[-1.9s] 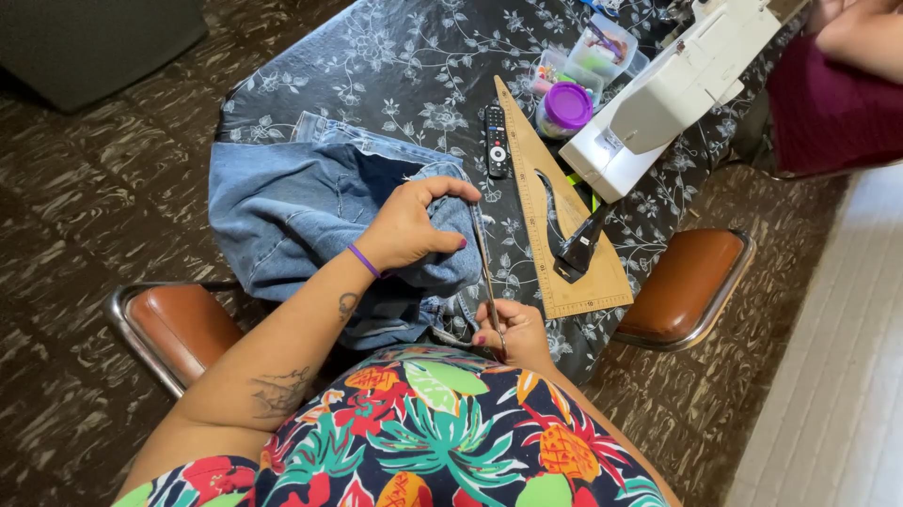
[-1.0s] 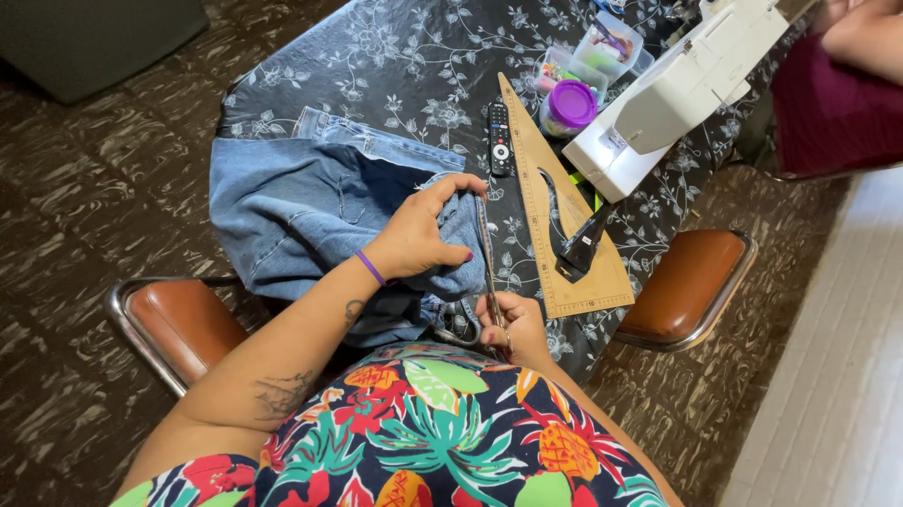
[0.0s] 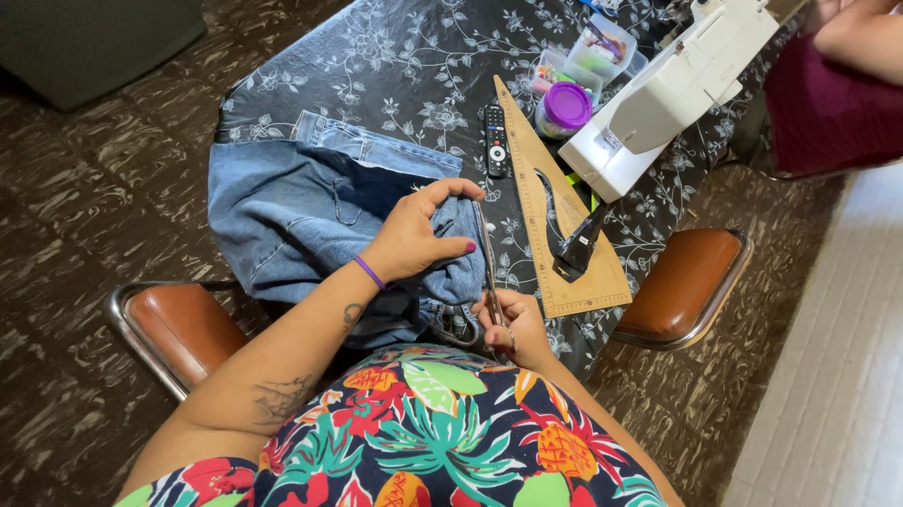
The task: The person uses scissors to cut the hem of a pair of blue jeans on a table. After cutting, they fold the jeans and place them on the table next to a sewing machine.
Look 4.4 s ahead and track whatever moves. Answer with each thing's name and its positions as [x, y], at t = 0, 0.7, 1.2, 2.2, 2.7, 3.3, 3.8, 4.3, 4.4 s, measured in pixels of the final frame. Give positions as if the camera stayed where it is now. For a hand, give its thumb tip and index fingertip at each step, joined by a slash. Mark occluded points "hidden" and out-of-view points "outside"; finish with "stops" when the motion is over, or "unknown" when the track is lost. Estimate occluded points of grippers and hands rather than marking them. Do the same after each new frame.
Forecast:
metal scissors: [490, 282] [488, 282] [486, 282] [481, 277] [481, 275] [479, 272] [480, 271] [471, 279] [473, 280]
left hand: [476, 242]/[479, 189] [474, 249]/[482, 194] [474, 240]/[471, 186] [462, 236]/[467, 191] [457, 231]/[458, 183] [452, 235]/[460, 184] [453, 239]/[462, 187] [454, 252]/[461, 193] [454, 249]/[462, 182]
right hand: [480, 338]/[474, 308] [471, 335]/[474, 310] [461, 332]/[470, 315] [475, 337]/[478, 311] [470, 343]/[478, 322] [481, 339]/[476, 311] [473, 338]/[478, 314] [461, 344]/[462, 309] [461, 342]/[460, 306]

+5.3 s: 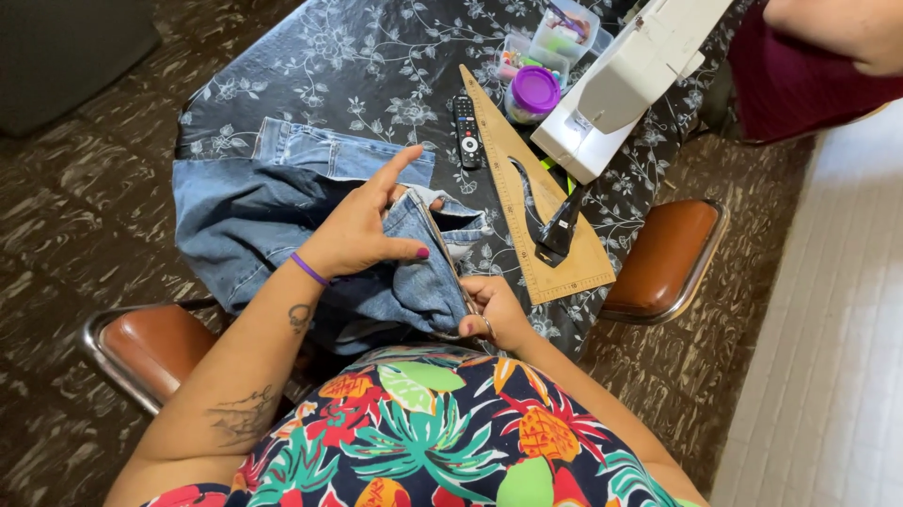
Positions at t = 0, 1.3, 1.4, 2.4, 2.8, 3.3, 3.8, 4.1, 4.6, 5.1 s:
metal scissors: [453, 270] [455, 278] [455, 277] [456, 269] [453, 270] [452, 279] [491, 218] [440, 222] [549, 164] [478, 205]
left hand: [421, 252]/[419, 152] [434, 259]/[422, 152] [433, 260]/[423, 153] [439, 270]/[420, 163] [446, 277]/[426, 156] [417, 251]/[407, 162] [410, 265]/[412, 180] [404, 263]/[403, 191] [369, 261]/[399, 211] [400, 248]/[402, 204]
right hand: [455, 324]/[445, 292] [459, 332]/[445, 295] [459, 331]/[447, 295] [470, 328]/[449, 294] [454, 328]/[443, 292] [460, 348]/[450, 314] [455, 265]/[478, 248] [414, 271]/[439, 254] [499, 229]/[524, 217] [447, 232]/[467, 235]

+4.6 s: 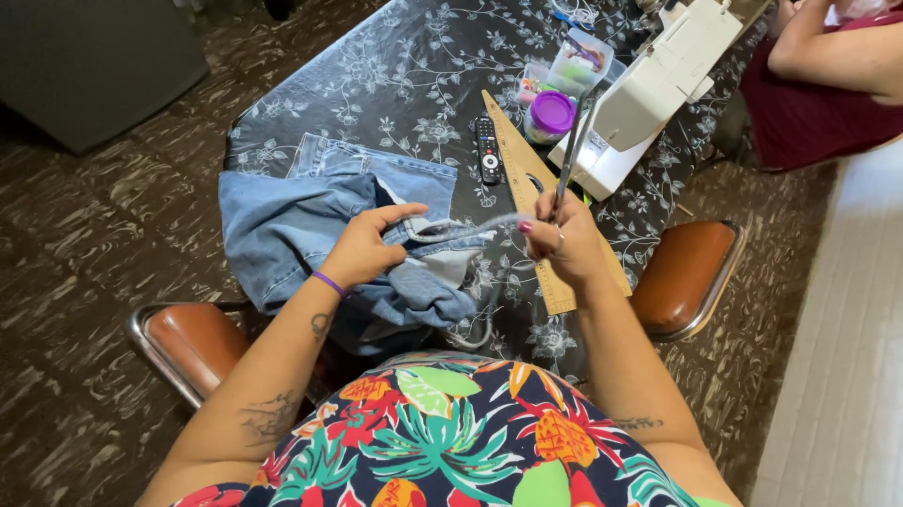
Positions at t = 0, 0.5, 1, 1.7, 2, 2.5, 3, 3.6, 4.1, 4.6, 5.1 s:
blue jeans: [336, 253] [337, 251] [346, 253] [339, 258] [342, 259] [348, 258] stops
metal scissors: [567, 169] [499, 210] [545, 166] [512, 183] [506, 183] [517, 241] [494, 259] [481, 239] [489, 240] [482, 271] [477, 276]
left hand: [398, 256]/[427, 211] [428, 244]/[430, 204] [419, 269]/[420, 242] [430, 244]/[428, 230] [437, 242]/[444, 231] [443, 228]/[455, 207] [457, 212]/[465, 189] [460, 208]/[469, 186] [461, 247]/[470, 209] [466, 242]/[462, 213] [458, 243]/[447, 194]
right hand: [520, 229]/[544, 218] [470, 234]/[488, 238] [493, 185]/[519, 187] [459, 231]/[487, 221] [462, 229]/[485, 216] [510, 255]/[500, 271] [519, 257]/[482, 292] [505, 229]/[464, 260] [482, 245]/[464, 269] [473, 275]/[470, 292] [470, 303]/[461, 309]

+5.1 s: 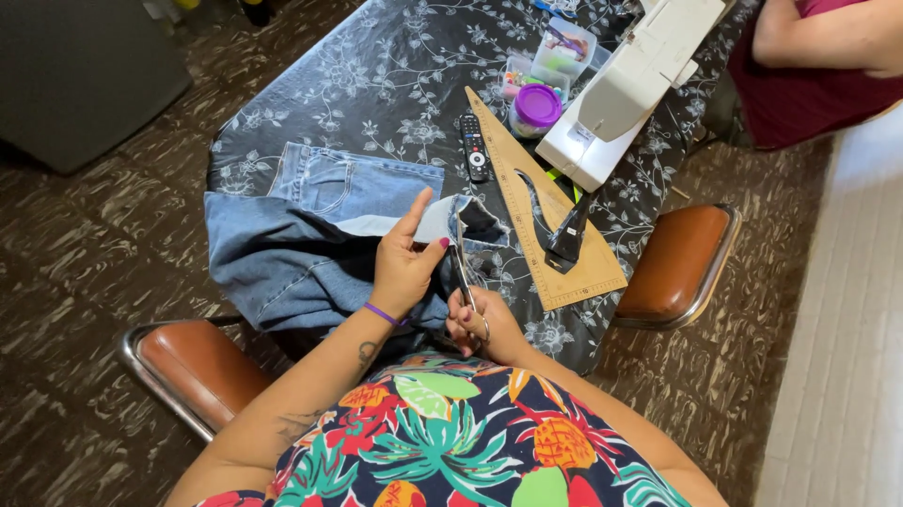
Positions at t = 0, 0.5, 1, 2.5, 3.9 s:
metal scissors: [463, 279] [466, 272] [468, 271] [470, 270] [481, 265]
left hand: [442, 247]/[427, 197] [449, 253]/[427, 189] [448, 253]/[427, 197] [449, 261]/[435, 202] [452, 267]/[448, 218]
right hand: [457, 308]/[450, 312] [456, 307]/[451, 307] [451, 301]/[455, 309] [456, 296]/[458, 308] [472, 285]/[467, 301]

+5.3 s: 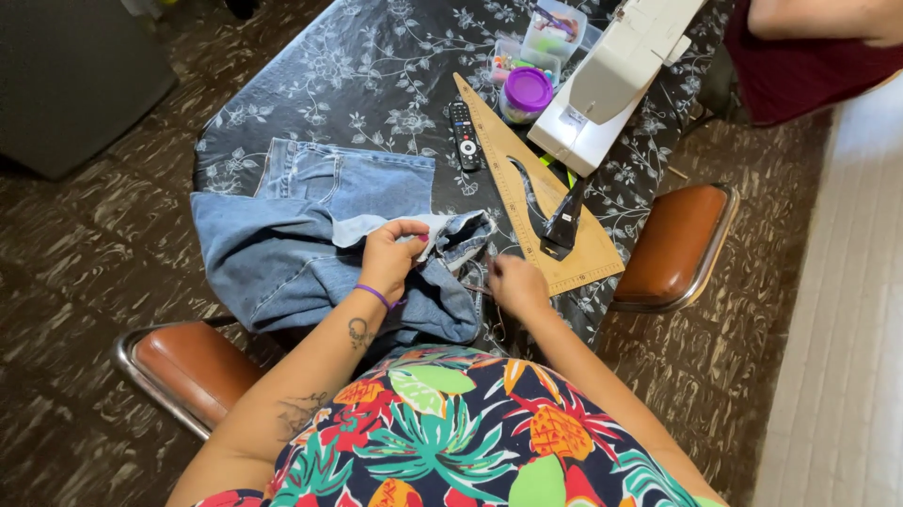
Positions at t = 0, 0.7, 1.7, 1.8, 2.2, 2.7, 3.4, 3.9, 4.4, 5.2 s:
left hand: [428, 239]/[427, 230] [431, 256]/[431, 240] [404, 236]/[384, 194] [415, 256]/[423, 213] [428, 254]/[423, 256] [422, 241]/[419, 247] [403, 219]/[403, 222] [443, 238]/[437, 243] [431, 237]/[423, 246] [405, 215]/[404, 221]
right hand: [489, 272]/[495, 275] [431, 261]/[439, 278] [451, 278]/[457, 297] [450, 277]/[454, 295] [443, 271]/[447, 289] [431, 279]/[451, 304] [452, 279]/[470, 303] [453, 243]/[446, 277] [426, 269]/[443, 289] [441, 259]/[446, 267]

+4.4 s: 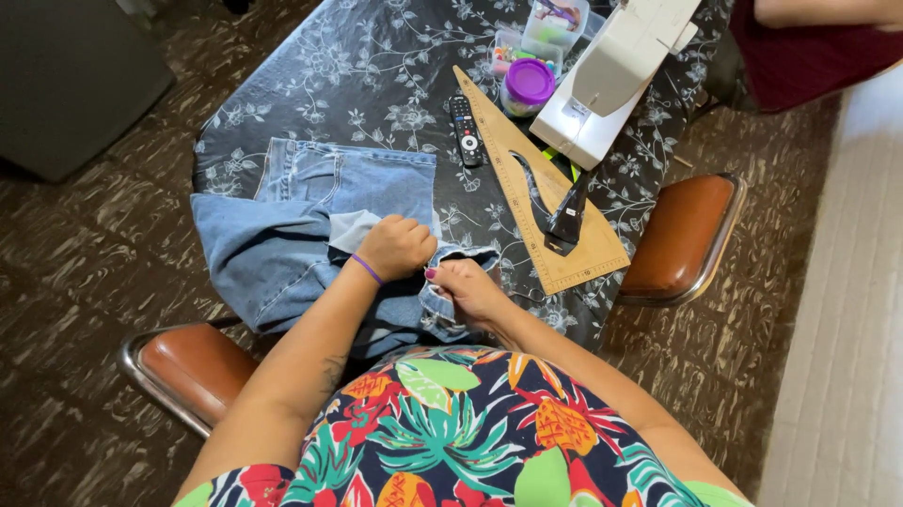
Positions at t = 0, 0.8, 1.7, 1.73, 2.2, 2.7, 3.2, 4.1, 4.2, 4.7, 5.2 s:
left hand: [428, 239]/[421, 248] [402, 218]/[401, 224] [421, 223]/[413, 235] [422, 223]/[415, 234] [436, 222]/[429, 229] [447, 230]/[438, 234] [452, 248]/[434, 258] [438, 251]/[432, 258] [436, 245]/[431, 253] [436, 255]/[430, 245] [433, 235]/[433, 234]
right hand: [424, 272]/[441, 292] [439, 262]/[444, 270] [443, 269]/[449, 287] [443, 269]/[451, 287] [456, 268]/[466, 289] [475, 234]/[468, 237] [473, 218]/[474, 236] [473, 221]/[488, 236] [475, 226]/[480, 234] [466, 240]/[468, 238] [511, 242]/[510, 230]

